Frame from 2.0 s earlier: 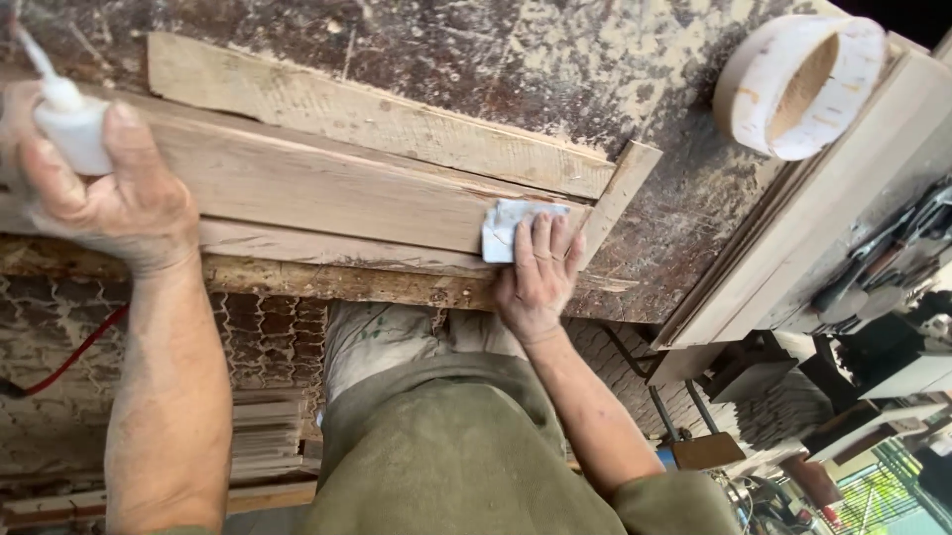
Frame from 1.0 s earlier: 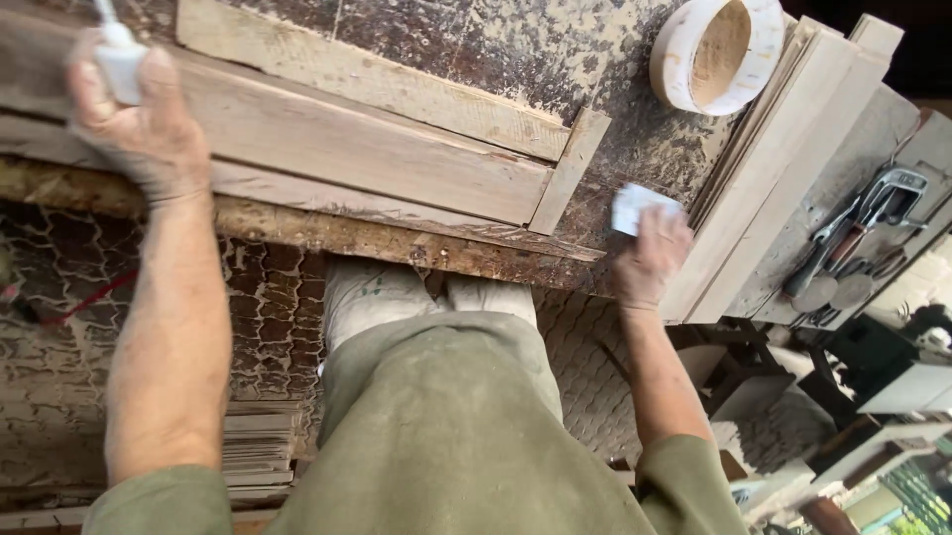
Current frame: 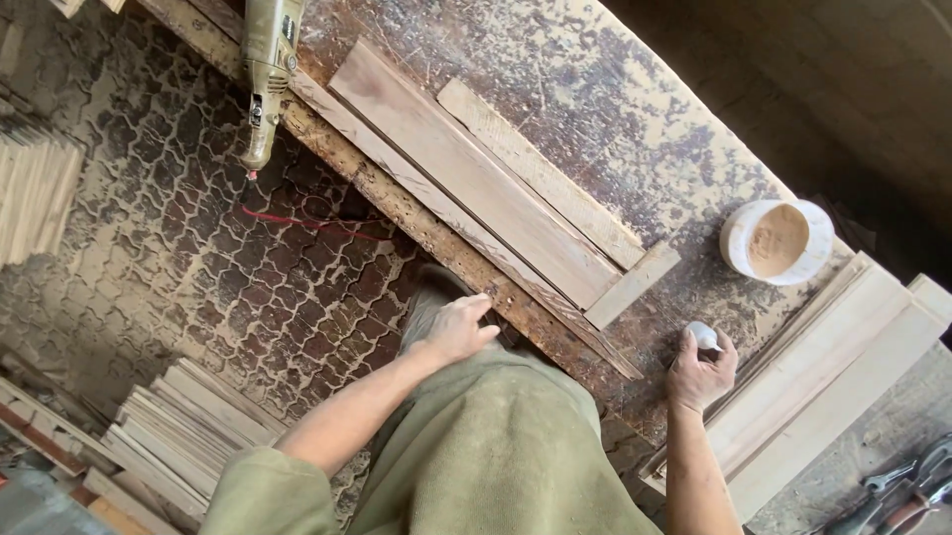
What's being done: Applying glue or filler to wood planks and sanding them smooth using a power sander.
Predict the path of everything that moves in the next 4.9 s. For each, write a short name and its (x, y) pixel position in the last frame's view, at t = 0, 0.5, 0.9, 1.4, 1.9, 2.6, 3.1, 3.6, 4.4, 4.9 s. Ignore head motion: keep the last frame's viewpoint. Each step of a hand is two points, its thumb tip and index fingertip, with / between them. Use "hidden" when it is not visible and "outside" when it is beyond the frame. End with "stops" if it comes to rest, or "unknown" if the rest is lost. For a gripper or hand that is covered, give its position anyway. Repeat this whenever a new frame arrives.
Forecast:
small white glue bottle: (702, 337) (692, 315) stops
power sander with yellow disc: (269, 59) (269, 59) (285, 53) (219, 44) (267, 113) (361, 152) (587, 297) (436, 180) (557, 281) (332, 128)
left hand: (497, 330)/(491, 308) (320, 107)/(285, 83) (320, 58)/(294, 11) (208, 61)/(270, 62) (292, 152)/(261, 123) (373, 188)/(335, 144) (546, 326)/(539, 282) (431, 227)/(398, 177) (517, 308)/(515, 262) (347, 168)/(304, 127)
right hand: (686, 326)/(722, 325) (647, 329)/(670, 331) (364, 204)/(382, 193) (260, 190)/(290, 182) (319, 249)/(339, 230) (486, 313)/(497, 285) (563, 343)/(617, 332) (568, 337)/(618, 325) (583, 326)/(623, 313) (608, 267)/(656, 270)

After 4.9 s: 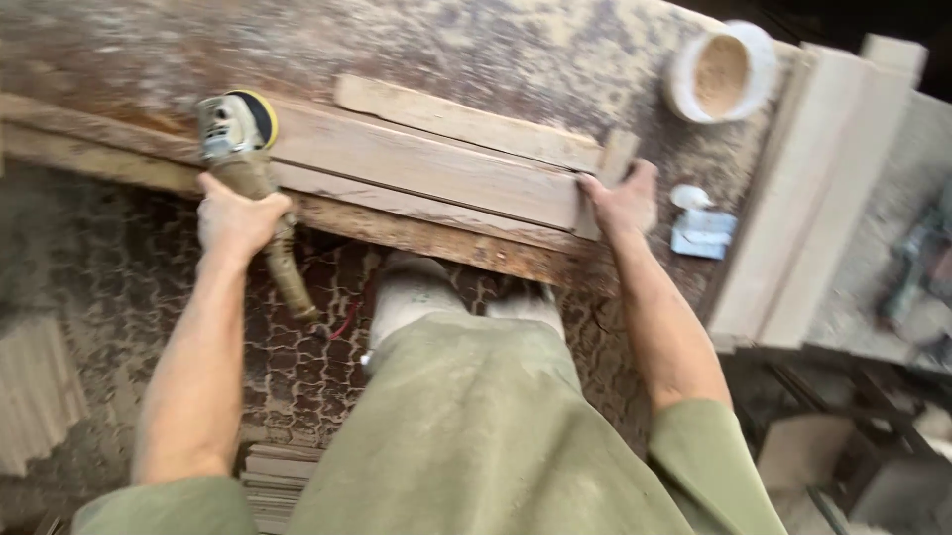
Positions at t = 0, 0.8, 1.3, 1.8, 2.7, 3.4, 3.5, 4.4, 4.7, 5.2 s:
power sander with yellow disc: (245, 171) (455, 209) (257, 177) (531, 235) (371, 196) (417, 214) (375, 206) (419, 229) (251, 192) (474, 238)
left hand: (283, 202)/(227, 183) (449, 258)/(421, 213) (286, 211)/(234, 191) (504, 274)/(492, 233) (381, 245)/(340, 212) (406, 260)/(383, 223) (371, 253)/(342, 219) (402, 273)/(382, 239) (283, 228)/(241, 208) (457, 277)/(435, 239)
right hand: (583, 182)/(634, 164) (574, 179)/(628, 161) (577, 166)/(628, 150) (569, 161)/(622, 145) (582, 165)/(635, 150) (578, 162)/(630, 146) (580, 160)/(632, 143) (576, 161)/(630, 143) (579, 160)/(632, 144) (584, 156)/(632, 139)

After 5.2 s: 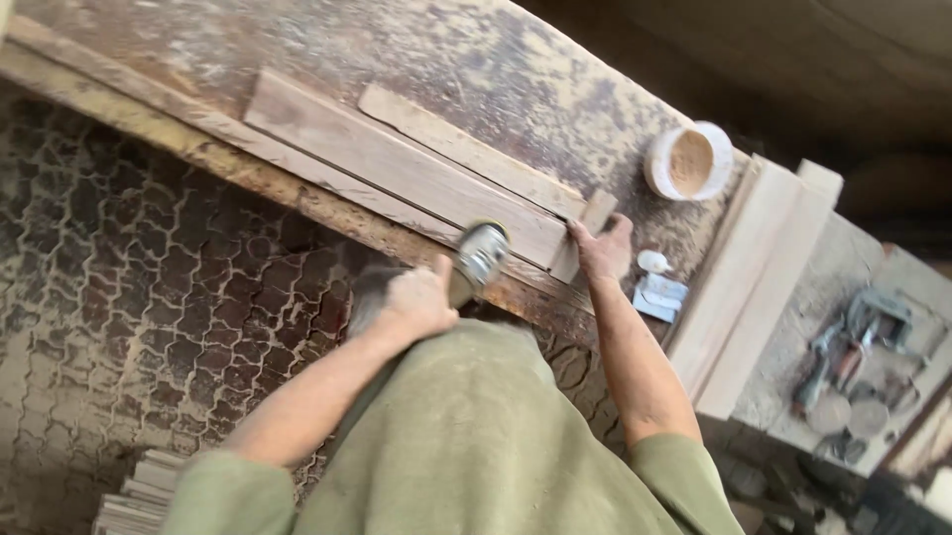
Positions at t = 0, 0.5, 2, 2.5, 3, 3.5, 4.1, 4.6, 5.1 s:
power sander with yellow disc: (469, 272) (235, 233) (229, 287) (244, 376) (284, 371) (302, 278) (261, 236) (280, 235) (364, 266)
pale brown wooden plank: (405, 168) (406, 181) (333, 197) (327, 239) (371, 197) (355, 198) (360, 187) (368, 184) (374, 182)
left hand: (447, 306)/(430, 267) (273, 258)/(239, 249) (259, 298)/(231, 301) (282, 375)/(249, 386) (320, 375)/(294, 378) (329, 303)/(303, 291) (282, 268)/(254, 255) (301, 267)/(273, 255) (373, 298)/(346, 289)
right hand: (571, 220)/(611, 215) (442, 196)/(451, 168) (419, 225)/(425, 227) (422, 224)/(381, 177) (475, 235)/(482, 191) (440, 255)/(438, 198) (438, 240)/(435, 196) stops

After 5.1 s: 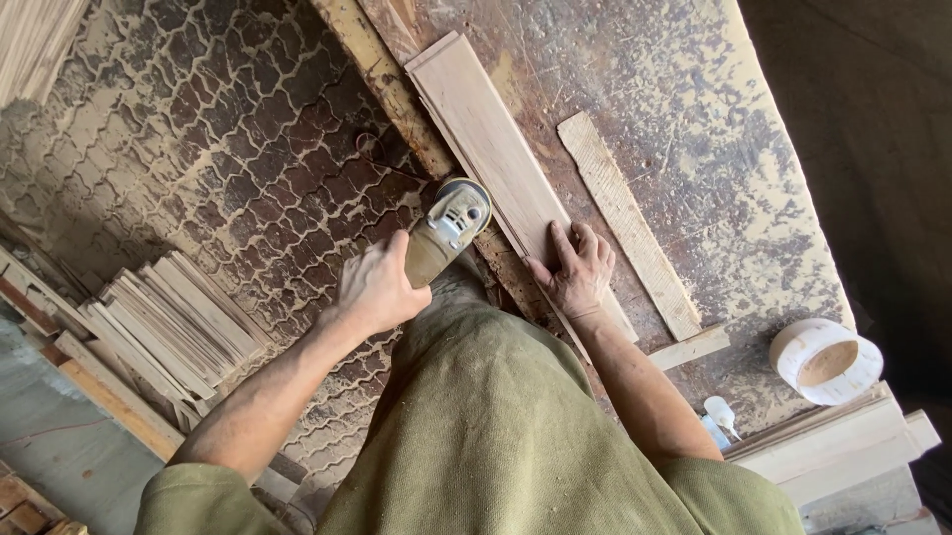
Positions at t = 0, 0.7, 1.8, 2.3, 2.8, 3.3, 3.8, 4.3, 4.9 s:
power sander with yellow disc: (439, 242) (342, 220) hidden hidden hidden (335, 269) (309, 224) (440, 93) (568, 291)
pale brown wooden plank: (516, 186) (506, 202) outside hidden hidden hidden hidden hidden hidden
pale pinkish wooden plank: hidden hidden hidden (807, 501) (781, 488) (679, 354) (569, 194) (556, 222) (565, 213)
left hand: (429, 281)/(407, 253) (380, 265)/(329, 221) unknown
right hand: (525, 260)/(553, 219) (528, 272)/(565, 238) outside (538, 361)/(549, 354) (636, 473)/(683, 501) (596, 425)/(658, 405) (575, 296)/(610, 265) (584, 347)/(612, 332) (575, 369)/(621, 363)

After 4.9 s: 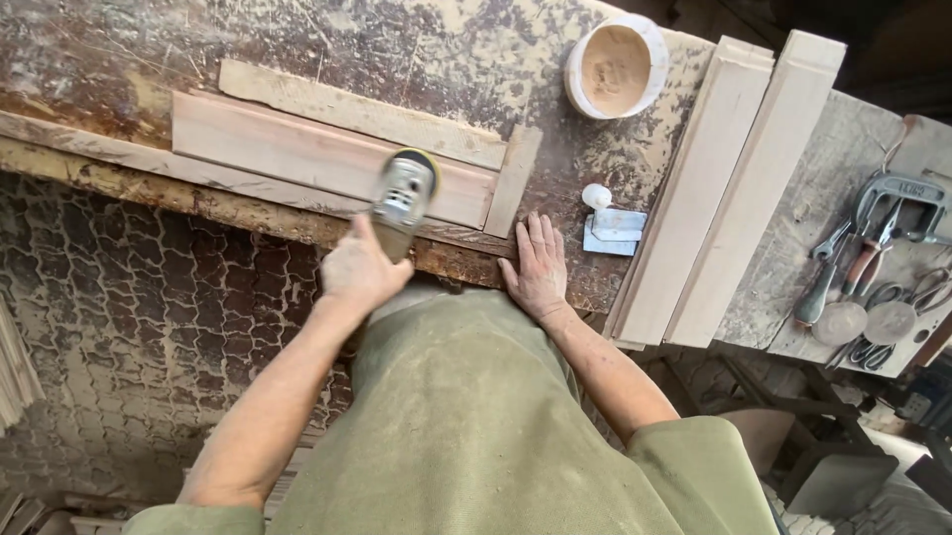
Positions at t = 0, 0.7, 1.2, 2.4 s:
power sander with yellow disc: (397, 217) (185, 194) (452, 248) (340, 234)
left hand: (403, 264)/(364, 231) (230, 229)/(174, 212) (429, 293)/(408, 246) (342, 284)/(309, 249)
right hand: (499, 261)/(519, 222) (484, 230)/(526, 192) (524, 203)/(537, 192) (488, 187)/(531, 188)

